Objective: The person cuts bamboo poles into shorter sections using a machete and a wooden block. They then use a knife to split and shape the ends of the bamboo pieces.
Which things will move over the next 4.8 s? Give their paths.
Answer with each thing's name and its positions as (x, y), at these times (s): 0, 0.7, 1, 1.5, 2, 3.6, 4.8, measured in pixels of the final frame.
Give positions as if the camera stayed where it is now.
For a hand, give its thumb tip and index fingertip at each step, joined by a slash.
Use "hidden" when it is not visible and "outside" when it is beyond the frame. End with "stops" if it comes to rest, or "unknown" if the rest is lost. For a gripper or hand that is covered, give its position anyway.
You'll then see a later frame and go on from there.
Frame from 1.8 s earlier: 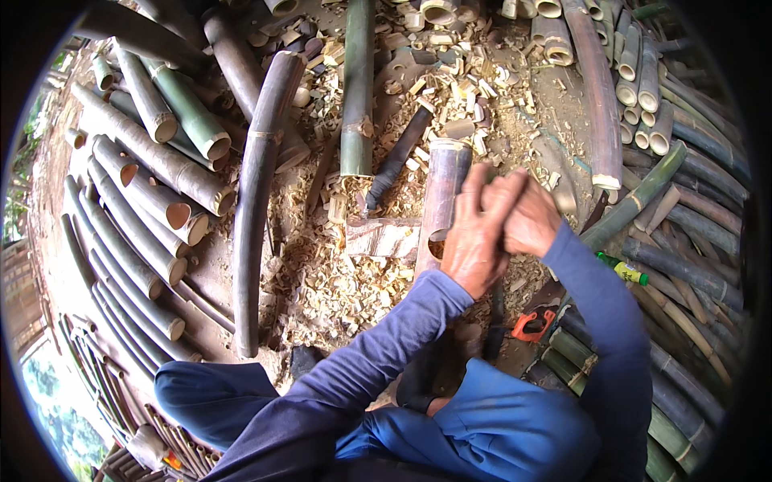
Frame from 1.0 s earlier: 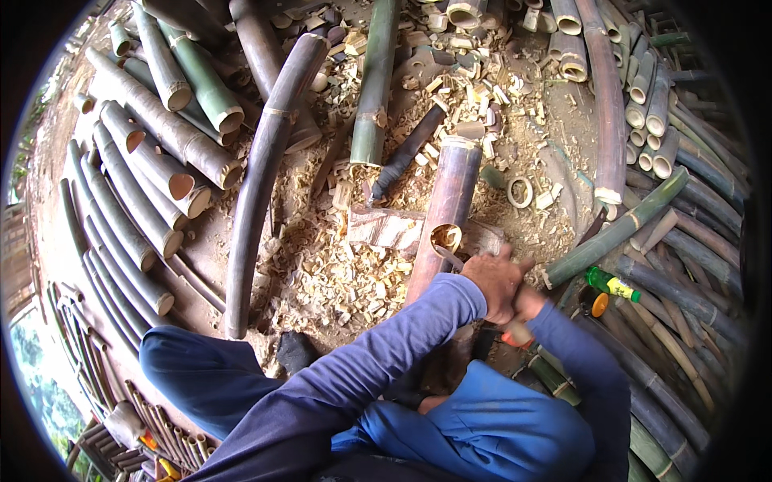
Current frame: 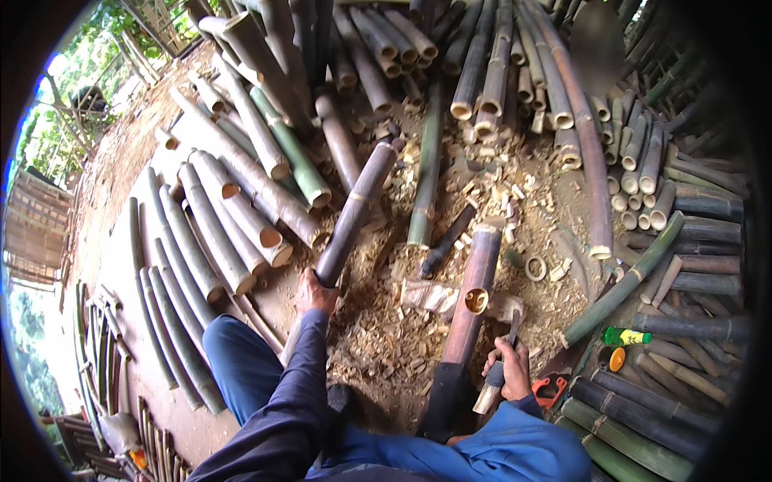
long dark bamboo pole: (335, 255) (600, 345) (603, 338) (482, 148) (381, 259) stops
curved knife with wooden handle: (501, 361) (508, 356) (511, 354) (515, 350) hidden (480, 345) (471, 360)
left hand: (335, 288)/(312, 269) (585, 385)/(612, 317) (582, 365)/(599, 299) (474, 220)/(446, 191) (509, 359)/(548, 317) (463, 379)/(470, 324) (464, 397)/(447, 372)
right hand: (498, 339)/(501, 341) (493, 339)/(488, 339) (508, 332)/(499, 333) (523, 337)/(518, 325) (503, 356)/(507, 344) (482, 339)/(468, 334) (472, 343)/(470, 343)

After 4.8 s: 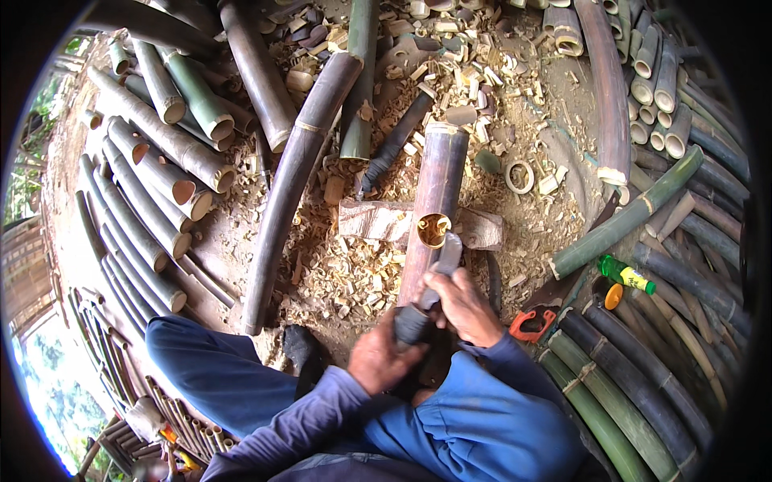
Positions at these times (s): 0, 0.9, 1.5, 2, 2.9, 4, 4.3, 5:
curved knife with wooden handle: (425, 301) (370, 270) (392, 287) (400, 254) hidden (471, 152) (310, 256) (351, 336)
left hand: (419, 349)/(399, 315) (332, 285)/(326, 277) (373, 314)/(363, 289) (348, 241)/(341, 242) (491, 275)/(548, 245) (492, 211)/(457, 143) (508, 254)/(498, 172) (500, 289)/(516, 224)
right hand: (423, 282)/(422, 280) (397, 242)/(380, 251) (399, 253)/(393, 265) (410, 228)/(393, 228) (482, 256)/(486, 228) (458, 201)/(460, 189) (492, 241)/(485, 220) (470, 272)/(467, 252)

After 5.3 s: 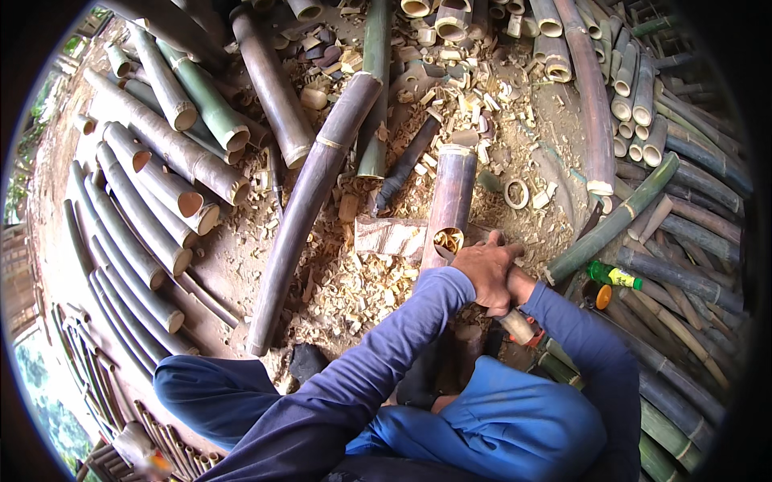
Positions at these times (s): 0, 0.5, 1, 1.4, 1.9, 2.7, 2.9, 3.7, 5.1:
long dark bamboo pole: (300, 207) (300, 207) (283, 212) (428, 123) (686, 211) (695, 299) (686, 293) (526, 114) (307, 208)
curved knife with wooden handle: (501, 313) (479, 324) (516, 260) (526, 280) (526, 295) (526, 295) (526, 295) (526, 295) (480, 335)
left hand: (493, 309)/(517, 251) (441, 195)/(434, 139) (296, 230)/(269, 213) (452, 189)/(433, 128) (613, 292)/(644, 222) (588, 346)/(641, 284) (586, 348)/(634, 289) (511, 332)/(518, 268) (342, 244)/(315, 206)
right hand: (467, 282)/(467, 269) (505, 274)/(471, 295) (499, 261)/(519, 242) (504, 277)/(523, 261) (492, 332)/(505, 318) unknown

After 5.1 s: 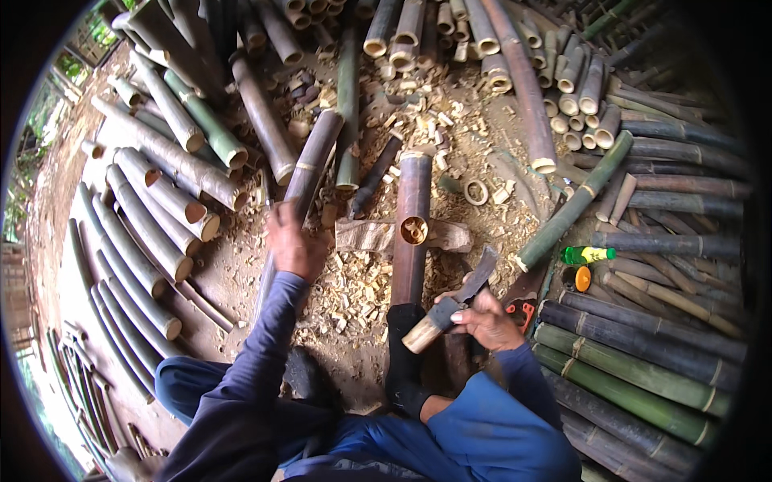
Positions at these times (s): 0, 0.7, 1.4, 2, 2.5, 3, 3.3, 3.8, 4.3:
curved knife with wooden handle: (452, 305) (392, 255) (424, 287) (368, 242) (392, 232) (413, 223) (425, 219) (426, 242) (416, 301)
left hand: (324, 244)/(300, 210) (351, 274)/(344, 263) (431, 334)/(410, 310) (346, 260)/(335, 249) (403, 235)/(394, 232) (473, 269)/(508, 230) (468, 224)/(482, 164) (479, 249)/(467, 177) (431, 294)/(467, 249)
right hand: (461, 316)/(457, 281) (405, 250)/(385, 258) (423, 248)/(418, 264) (391, 230)/(379, 239) (415, 231)/(398, 232) (464, 264)/(466, 247) (466, 215)/(466, 193) (470, 252)/(454, 232) (413, 291)/(413, 267)

